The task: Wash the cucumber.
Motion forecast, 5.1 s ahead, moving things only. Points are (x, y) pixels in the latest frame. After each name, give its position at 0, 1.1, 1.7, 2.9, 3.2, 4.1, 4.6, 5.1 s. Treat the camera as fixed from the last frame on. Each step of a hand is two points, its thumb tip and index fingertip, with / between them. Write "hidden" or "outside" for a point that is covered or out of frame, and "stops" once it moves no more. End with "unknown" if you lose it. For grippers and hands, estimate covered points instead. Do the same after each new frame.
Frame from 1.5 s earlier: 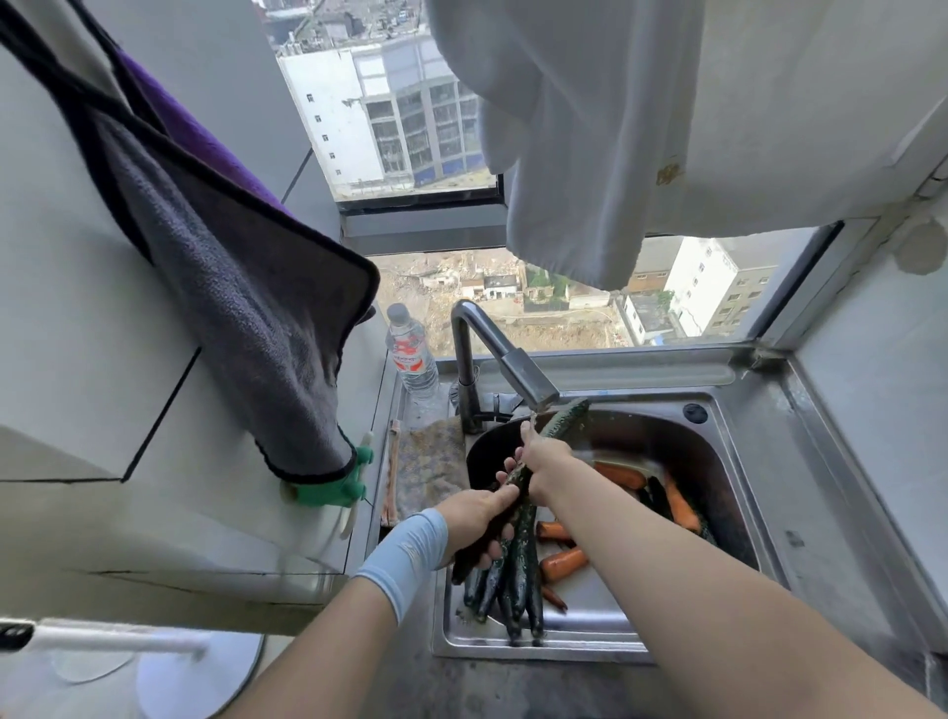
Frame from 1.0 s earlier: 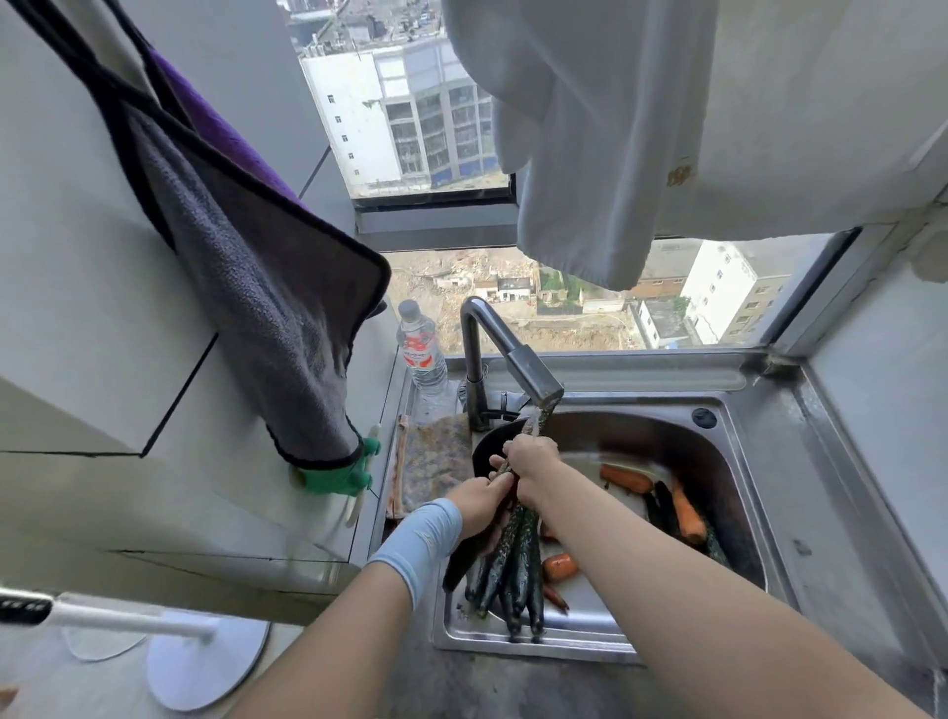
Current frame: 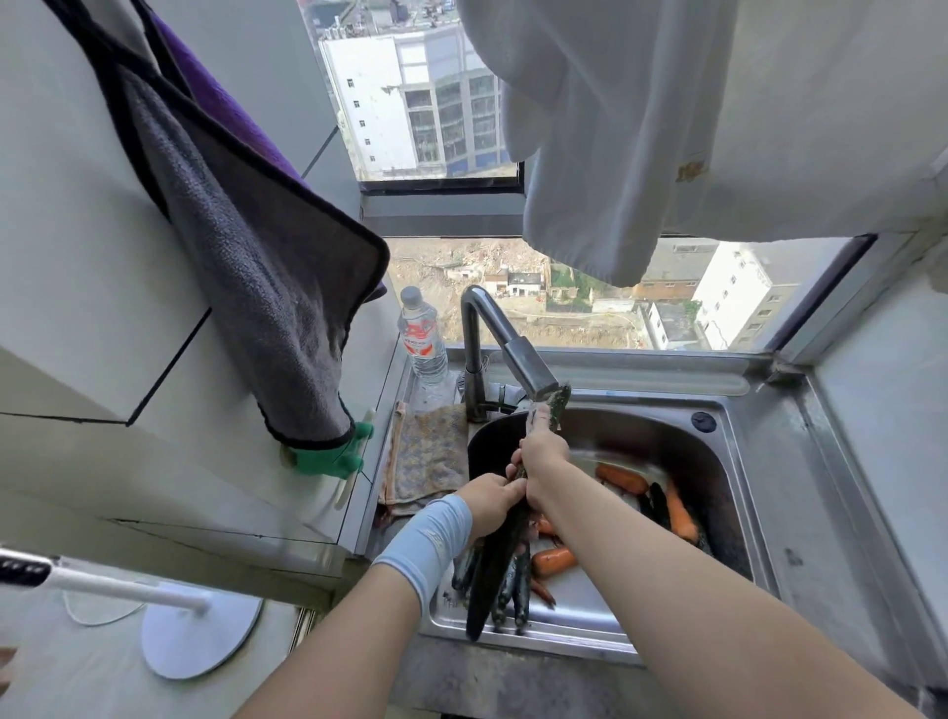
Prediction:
long dark green cucumber: (512, 511) (466, 536) (452, 534) (486, 525) (492, 531) (457, 532) (461, 538) (494, 525)
left hand: (532, 481)/(529, 505) (500, 523)/(489, 518) (486, 508)/(468, 513) (504, 489)/(507, 517) (515, 473)/(515, 509) (492, 473)/(485, 519) (493, 481)/(490, 530) (523, 491)/(523, 502)
right hand: (544, 406)/(516, 446) (527, 430)/(529, 434) (538, 429)/(510, 432) (542, 424)/(511, 445) (512, 434)/(506, 452) (527, 418)/(501, 443) (535, 430)/(523, 423) (504, 429)/(502, 447)

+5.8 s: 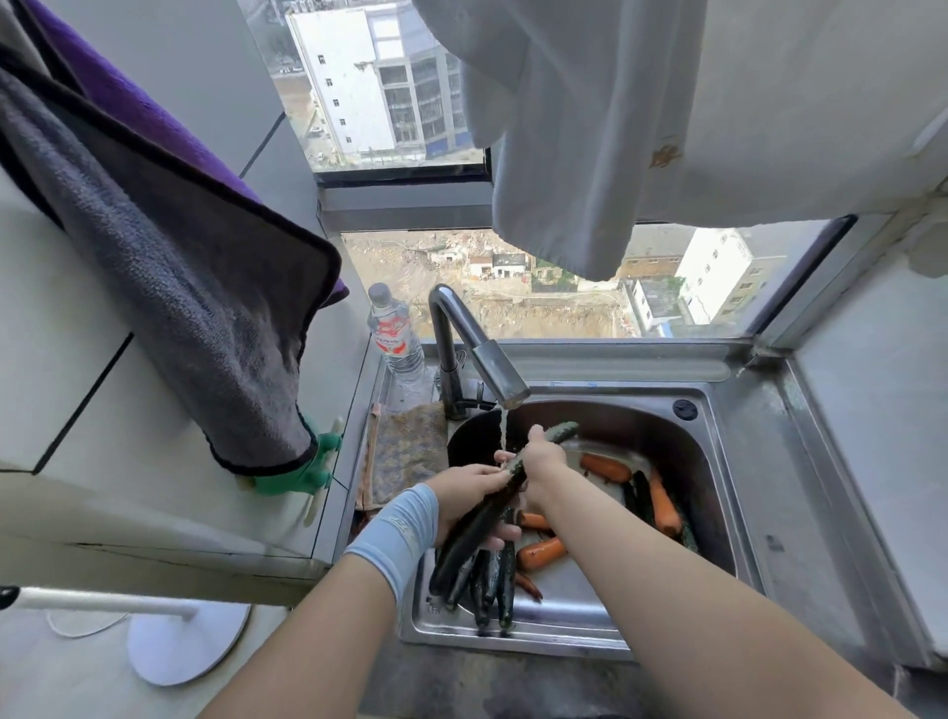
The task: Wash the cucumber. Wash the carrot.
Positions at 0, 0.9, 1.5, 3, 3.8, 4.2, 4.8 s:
long dark green cucumber: (496, 500) (490, 482) (474, 492) (483, 522) (511, 533) stops
large tapered carrot: (664, 506) (664, 506) (664, 506) (664, 506) (664, 506) (669, 490) (604, 470)
left hand: (512, 478)/(521, 484) (491, 483)/(492, 504) (486, 483)/(484, 504) (483, 517)/(489, 513) (593, 518)/(600, 520) (637, 506)/(639, 518) (606, 494)/(611, 501)
right hand: (529, 424)/(516, 449) (496, 434)/(489, 448) (462, 470)/(461, 466) (472, 510)/(478, 494) (628, 513)/(622, 499) (649, 526)/(647, 496) (602, 511)/(596, 493)

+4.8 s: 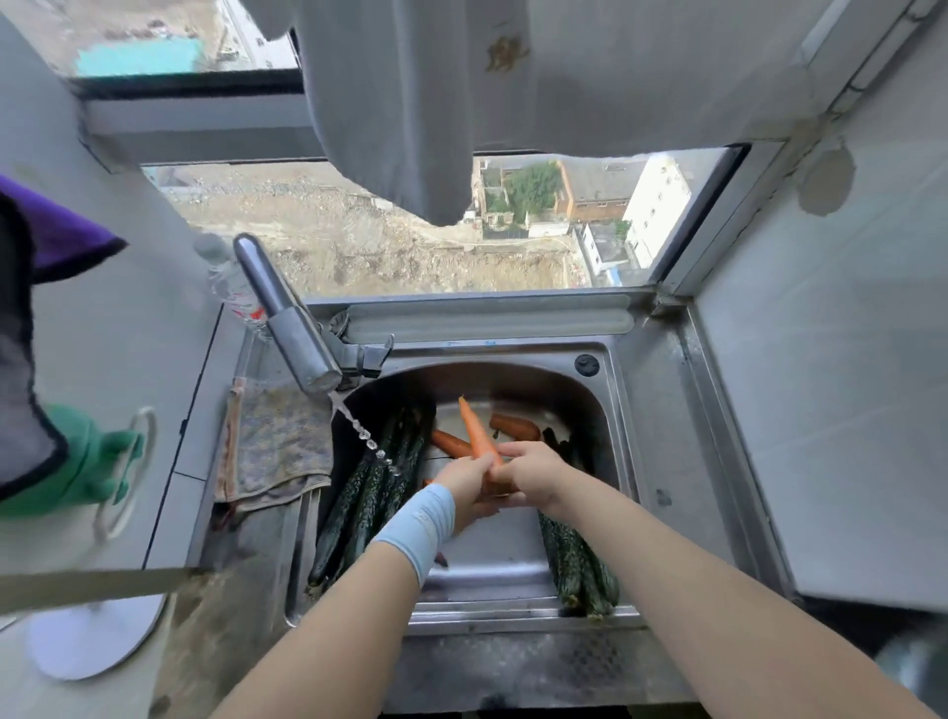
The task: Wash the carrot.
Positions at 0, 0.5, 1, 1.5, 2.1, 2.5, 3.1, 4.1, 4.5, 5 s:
large tapered carrot: (481, 442) (342, 436) (361, 444) (360, 437) (382, 438) (374, 433) (375, 431) (333, 471) (321, 482) (310, 496)
left hand: (494, 463)/(502, 468) (346, 441)/(376, 450) (367, 452)/(375, 458) (367, 440)/(375, 448) (379, 438)/(387, 419) (370, 414)/(383, 414) (369, 423)/(369, 457) (344, 432)/(359, 486) (341, 498)/(353, 488) (346, 469)/(353, 477)
right hand: (488, 482)/(487, 460) (362, 443)/(368, 443) (393, 392)/(378, 414) (389, 384)/(375, 412) (427, 421)/(381, 430) (414, 423)/(383, 426) (395, 408)/(402, 397) (401, 391)/(363, 425) (385, 389)/(359, 413) (369, 413)/(333, 422)

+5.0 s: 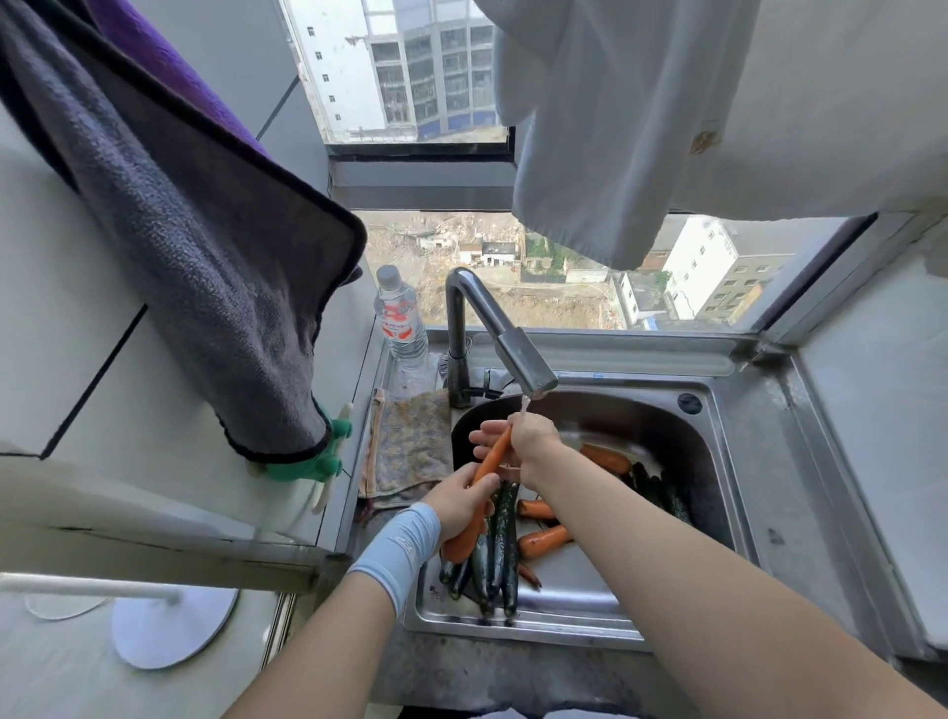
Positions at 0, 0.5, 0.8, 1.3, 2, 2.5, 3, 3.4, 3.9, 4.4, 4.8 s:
large tapered carrot: (481, 491) (520, 462) (527, 454) (522, 450) (519, 441) (514, 426) (520, 444) (511, 432) (508, 457) (509, 460) (527, 470)
left hand: (497, 474)/(497, 483) (530, 433)/(540, 458) (526, 443)/(541, 448) (529, 447)/(544, 442) (525, 428)/(535, 429) (519, 437)/(531, 440) (491, 436)/(499, 447) (506, 420)/(525, 432) (484, 394)/(517, 428) (475, 391)/(506, 425) (491, 392)/(514, 421)
right hand: (514, 426)/(483, 432) (520, 416)/(501, 432) (546, 398)/(515, 425) (535, 398)/(504, 430) (515, 408)/(500, 414) (527, 401)/(498, 427) (534, 402)/(508, 435) (498, 441)/(490, 444) (518, 422)/(499, 465) (499, 420)/(495, 469) (515, 429)/(506, 468)

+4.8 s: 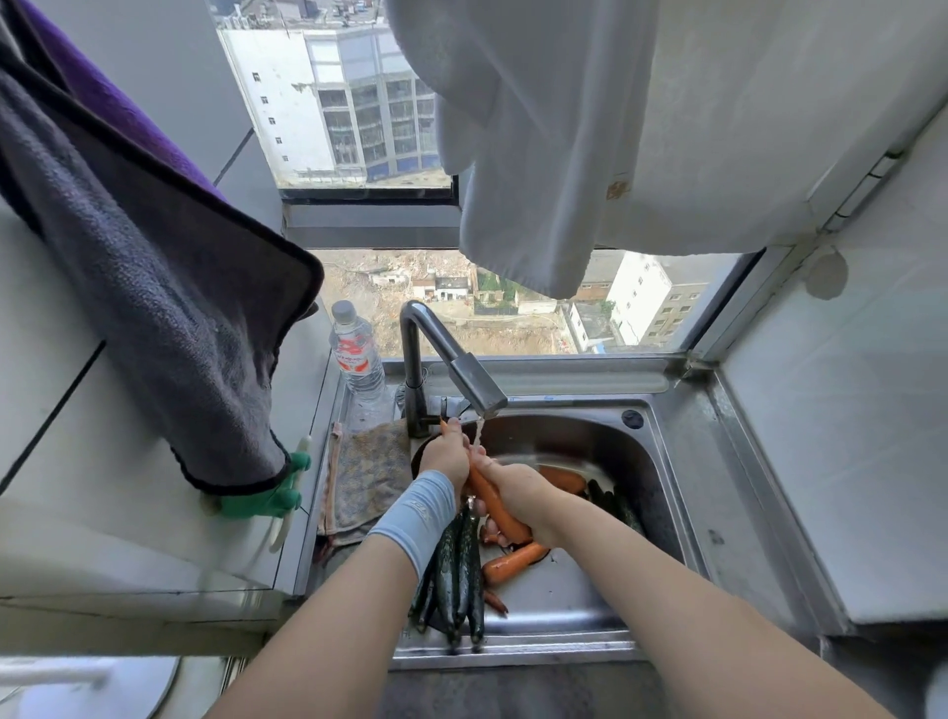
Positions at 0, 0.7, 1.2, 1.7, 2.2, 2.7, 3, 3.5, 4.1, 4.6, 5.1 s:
large tapered carrot: (486, 491) (490, 489) (465, 484) (450, 463) (467, 453) (479, 455) (474, 448) (502, 463) (481, 481) (487, 463) (442, 461)
left hand: (448, 417)/(471, 445) (460, 428)/(482, 440) (429, 417)/(446, 422) (426, 413)/(445, 427) (453, 421)/(468, 426) (466, 431)/(474, 420) (409, 415)/(461, 411) (486, 427)/(496, 429) (417, 414)/(443, 430) (485, 446)/(500, 445) (447, 455)/(475, 464)
right hand: (471, 451)/(465, 490) (481, 456)/(469, 490) (453, 504)/(449, 489) (453, 436)/(442, 462) (485, 431)/(460, 474) (491, 437)/(482, 483) (497, 433)/(478, 481) (510, 457)/(497, 479) (482, 470)/(478, 502) (511, 442)/(494, 480) (454, 446)/(448, 472)

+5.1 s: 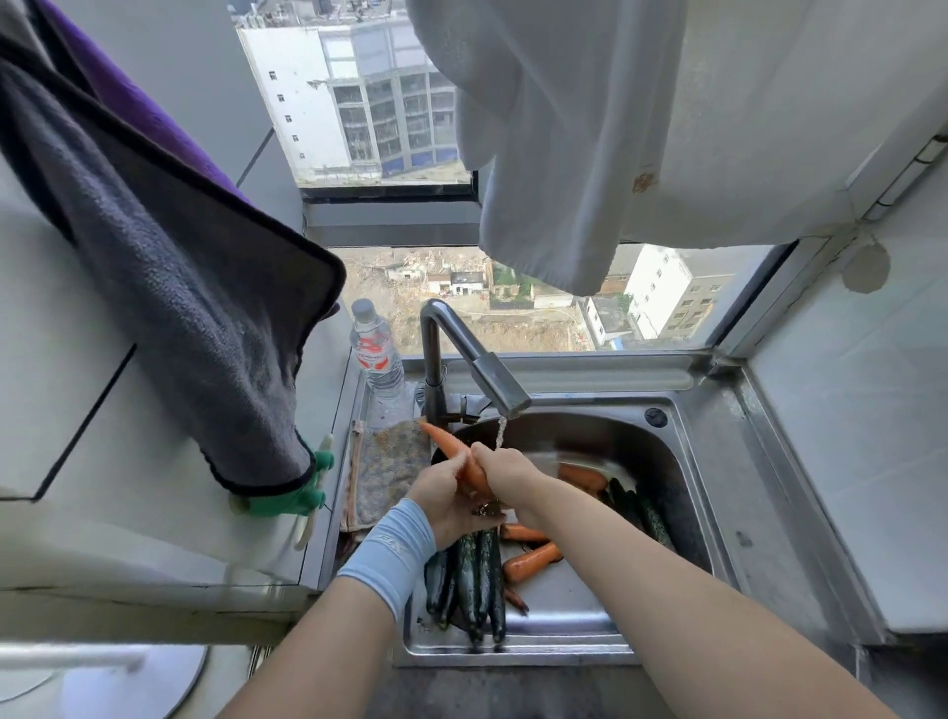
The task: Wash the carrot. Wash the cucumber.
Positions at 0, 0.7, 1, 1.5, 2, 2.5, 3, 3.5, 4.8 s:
large tapered carrot: (462, 460) (490, 451) (492, 459) (501, 452) (483, 501) (469, 505) (500, 505) (444, 508) (463, 507)
dark green cucumber: hidden hidden hidden hidden hidden hidden (609, 527) (609, 527) (636, 523)
left hand: (467, 454)/(495, 463) (498, 460)/(510, 454) (494, 432)/(498, 467) (483, 441)/(502, 464) (491, 509)/(492, 512) (472, 510)/(472, 510) (482, 522)/(488, 511) (453, 532)/(459, 526) (620, 513)/(629, 544)
right hand: (474, 445)/(469, 471) (489, 438)/(484, 447) (486, 431)/(482, 451) (489, 442)/(480, 458) (498, 419)/(481, 457) (484, 434)/(489, 425) (491, 506)/(489, 519) (460, 536)/(442, 527) (614, 526)/(601, 540)

